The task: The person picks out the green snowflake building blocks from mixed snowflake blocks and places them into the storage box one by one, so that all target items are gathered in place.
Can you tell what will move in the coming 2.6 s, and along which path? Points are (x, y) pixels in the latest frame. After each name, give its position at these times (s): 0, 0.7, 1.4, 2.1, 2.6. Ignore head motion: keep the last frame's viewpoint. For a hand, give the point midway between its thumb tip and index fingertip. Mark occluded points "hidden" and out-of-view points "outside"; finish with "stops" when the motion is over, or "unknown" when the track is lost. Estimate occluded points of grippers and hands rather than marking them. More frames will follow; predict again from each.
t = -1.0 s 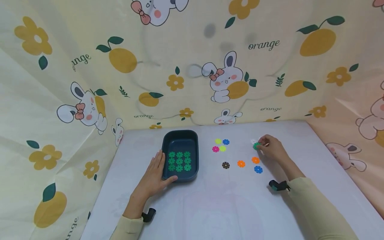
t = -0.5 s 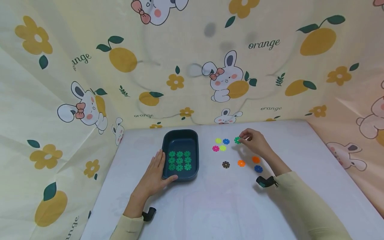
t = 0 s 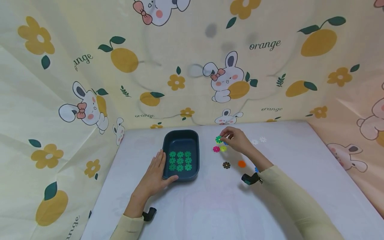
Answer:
green snowflake block: (219, 139) (195, 140) (187, 144) (187, 147) (187, 148)
right hand: (224, 138) (199, 139) (190, 142) stops

